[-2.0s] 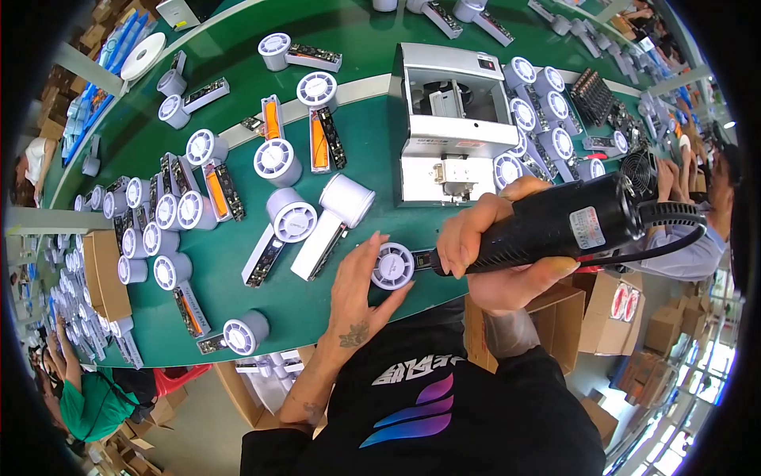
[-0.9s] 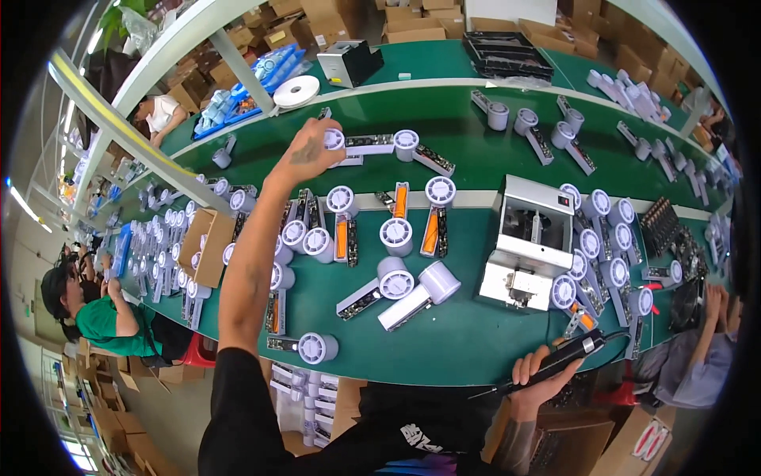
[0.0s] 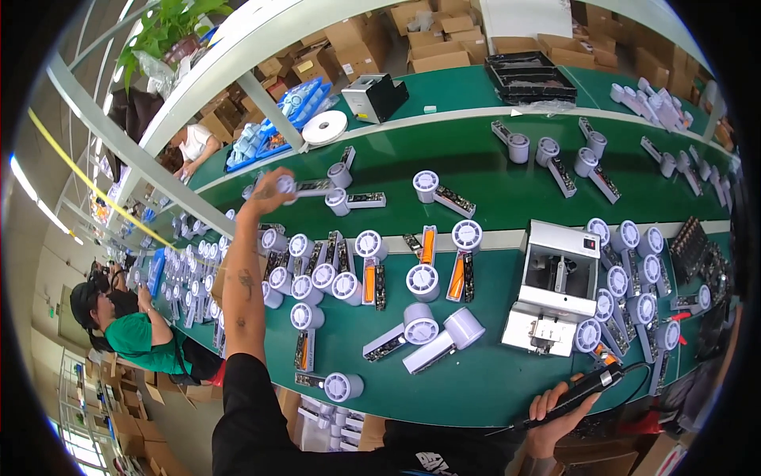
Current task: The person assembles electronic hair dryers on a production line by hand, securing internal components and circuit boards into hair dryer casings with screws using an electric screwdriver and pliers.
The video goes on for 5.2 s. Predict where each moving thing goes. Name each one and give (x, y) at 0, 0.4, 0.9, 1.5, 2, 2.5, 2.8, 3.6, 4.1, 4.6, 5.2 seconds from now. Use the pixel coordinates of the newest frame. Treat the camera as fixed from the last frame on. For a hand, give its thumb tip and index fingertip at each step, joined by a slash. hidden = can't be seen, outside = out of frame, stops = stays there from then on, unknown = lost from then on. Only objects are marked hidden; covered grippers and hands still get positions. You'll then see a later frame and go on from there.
black electric screwdriver: (573, 394) (577, 388) (568, 398) (635, 332) (599, 351) (591, 350) (588, 378) (600, 356) (599, 370) (597, 375) (618, 350)
lavender dryer casing with circuit board: (298, 187) (297, 212) (299, 228) stops
lavender dryer casing with circuit board: (439, 192) (439, 192) (434, 196) (434, 406) (477, 379) (477, 378) (476, 382) (482, 376) stops
left hand: (298, 198)/(295, 177) (292, 212)/(291, 193) (430, 206)/(446, 195) (417, 410)/(436, 400) (477, 395)/(489, 378) (470, 394)/(490, 377) (470, 397)/(490, 380) (496, 389)/(499, 374) stops
right hand: (599, 392)/(577, 373) (598, 393)/(574, 375) (595, 396)/(570, 378) (637, 382)/(623, 277) (602, 385)/(588, 313) (588, 388)/(571, 325) (579, 414)/(566, 336) (610, 392)/(590, 313) (612, 405)/(585, 336) (614, 411)/(591, 333) (650, 368)/(615, 314)

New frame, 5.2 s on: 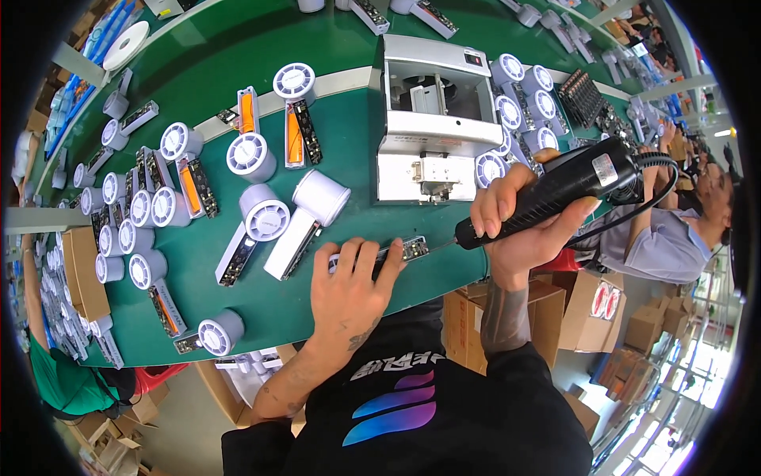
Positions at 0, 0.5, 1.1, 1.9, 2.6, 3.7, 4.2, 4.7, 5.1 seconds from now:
black electric screwdriver: (553, 190) (537, 268) (543, 123) (577, 152) (414, 299) (312, 351) (341, 373) (347, 353) (344, 346)
red-handled pliers: (581, 162) (581, 162) (581, 162) (581, 162) (581, 162) (465, 237) (451, 301) (412, 327) (463, 256)
left hand: (397, 267)/(394, 245) (398, 267)/(396, 245) (400, 273)/(403, 244) (375, 277)/(344, 224) (420, 348)/(420, 311) (379, 354)/(364, 347) (398, 375)/(403, 363) (404, 357)/(419, 318) (383, 339)/(394, 322)
right hand: (603, 212)/(536, 147) (548, 323)/(511, 218) (565, 173)/(494, 86) (615, 225)/(523, 93) (479, 348)/(472, 296) (461, 269)/(472, 256) (473, 294)/(439, 313) (413, 362)/(423, 325) (455, 277)/(469, 277)

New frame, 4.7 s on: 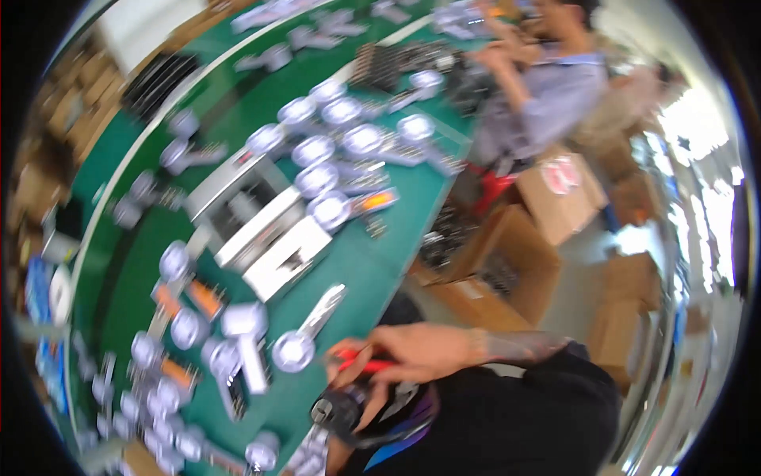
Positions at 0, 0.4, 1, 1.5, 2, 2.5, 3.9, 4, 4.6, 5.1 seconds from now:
black electric screwdriver: (340, 408) (340, 405) (356, 405) (361, 408) (360, 408) (361, 408) (371, 400) (368, 398) (362, 373) (397, 304)
red-handled pliers: (360, 361) (348, 290) (337, 277) (337, 277) (336, 281) (345, 271) (318, 210) (306, 200) (447, 134) (435, 131)
left hand: (387, 380)/(364, 350) (364, 380)/(357, 364) (368, 384)/(363, 365) (376, 391)/(364, 366) (374, 391)/(364, 367) (370, 385)/(365, 367) (380, 391)/(368, 363) (379, 390)/(368, 362) (370, 375)/(363, 364) (425, 360)/(408, 333)
right hand: (382, 382)/(373, 351) (353, 307)/(369, 296) (340, 295)/(351, 281) (339, 293)/(346, 278) (333, 292)/(347, 286) (340, 276)/(362, 285) (331, 192)/(346, 239) (318, 166)/(328, 213) (448, 136)/(450, 126) (421, 328)/(348, 306)

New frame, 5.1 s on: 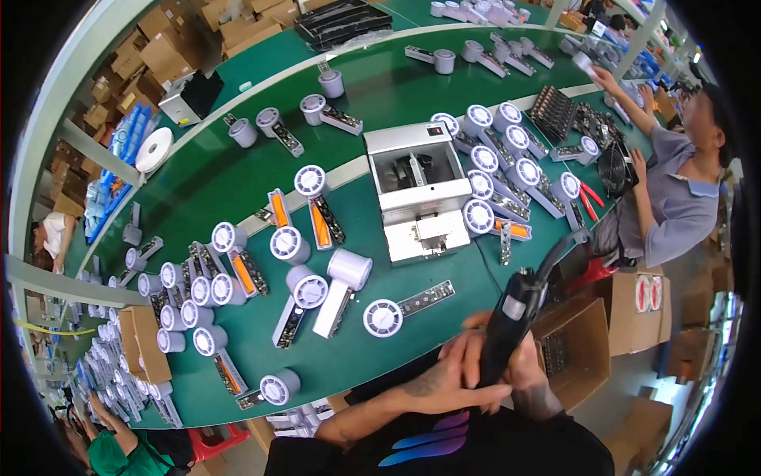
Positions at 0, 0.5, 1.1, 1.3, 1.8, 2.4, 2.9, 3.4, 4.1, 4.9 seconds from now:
black electric screwdriver: (509, 327) (487, 168) (447, 230) (449, 228) (472, 230) (590, 275) (593, 302) (591, 314) (559, 295) (586, 262)
lavender dryer casing with circuit board: (402, 309) (403, 312) (401, 314) (400, 315) (401, 318) (408, 334) hidden hidden hidden hidden
lavender dryer casing with circuit board: (326, 113) (326, 113) (326, 113) (326, 113) (326, 113) (326, 113) (326, 113) (326, 113) (292, 131) (246, 178)
left hand: (495, 388)/(492, 358) (403, 334)/(382, 300) (404, 332)/(374, 293) (404, 332)/(374, 293) (403, 336)/(374, 295) (395, 354)/(354, 327) unknown
right hand: (528, 357)/(471, 307) (503, 203)/(459, 144) (451, 272)/(405, 212) (455, 268)/(407, 212) (497, 266)/(432, 207) (623, 270)/(601, 236) (612, 301)/(600, 279) (616, 304)/(597, 286) (588, 282)/(559, 266) (619, 261)/(584, 232)

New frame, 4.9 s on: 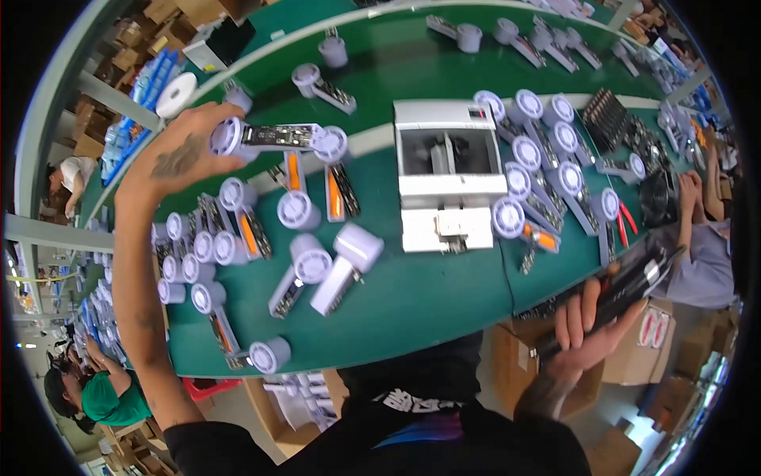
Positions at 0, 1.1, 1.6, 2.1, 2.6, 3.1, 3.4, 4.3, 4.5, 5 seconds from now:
black electric screwdriver: (609, 297) (584, 261) (552, 240) (556, 258) (615, 289) (564, 201) (516, 179) (529, 172) (526, 198) (524, 244)
lavender dryer casing with circuit board: (256, 137) (409, 297) stops
left hand: (243, 163)/(248, 116) (422, 306)/(416, 289) (427, 304)/(421, 289) (426, 305)/(419, 290) (426, 305)/(420, 290) (419, 306)/(413, 291) stops
right hand: (641, 307)/(615, 263) (640, 283)/(592, 197) (591, 273)/(541, 185) (601, 293)/(559, 197) (660, 364)/(636, 252) (608, 252)/(556, 113) (543, 211)/(494, 135) (573, 224)/(504, 115) (542, 253)/(495, 150) (546, 288)/(498, 198)

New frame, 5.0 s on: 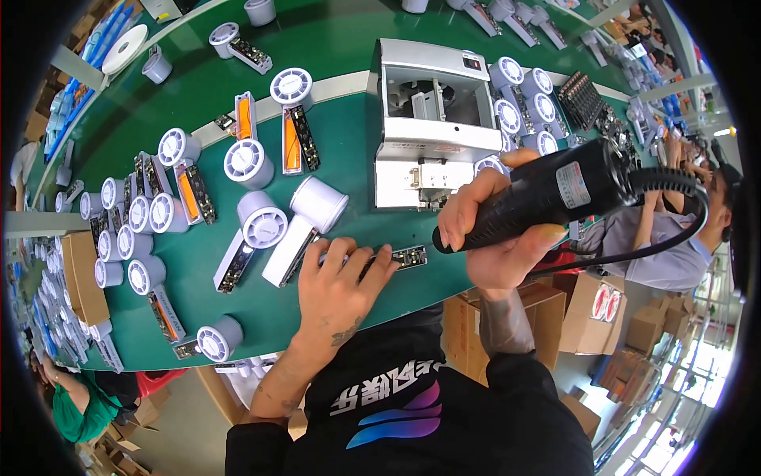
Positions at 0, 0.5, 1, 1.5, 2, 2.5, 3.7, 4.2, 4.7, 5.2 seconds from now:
black electric screwdriver: (537, 196) (584, 261) (575, 197) (546, 208) (547, 228) (552, 236) (549, 252) (544, 261) (540, 281) (559, 139)
left hand: (388, 265)/(383, 250) (389, 276)/(387, 252) (388, 274)/(384, 249) (387, 274)/(384, 249) (387, 274)/(384, 249) (388, 274)/(385, 249) (390, 274)/(384, 249) (390, 275)/(385, 251) (390, 273)/(387, 248) (385, 284)/(378, 245)
right hand: (571, 244)/(500, 147) (614, 320)/(573, 183) (621, 249)/(539, 122) (599, 247)/(526, 158) (598, 270)/(530, 174) (598, 276)/(546, 176) (590, 307)/(545, 186) (575, 324)/(536, 207) (563, 340)/(523, 237) (592, 197)/(516, 91)

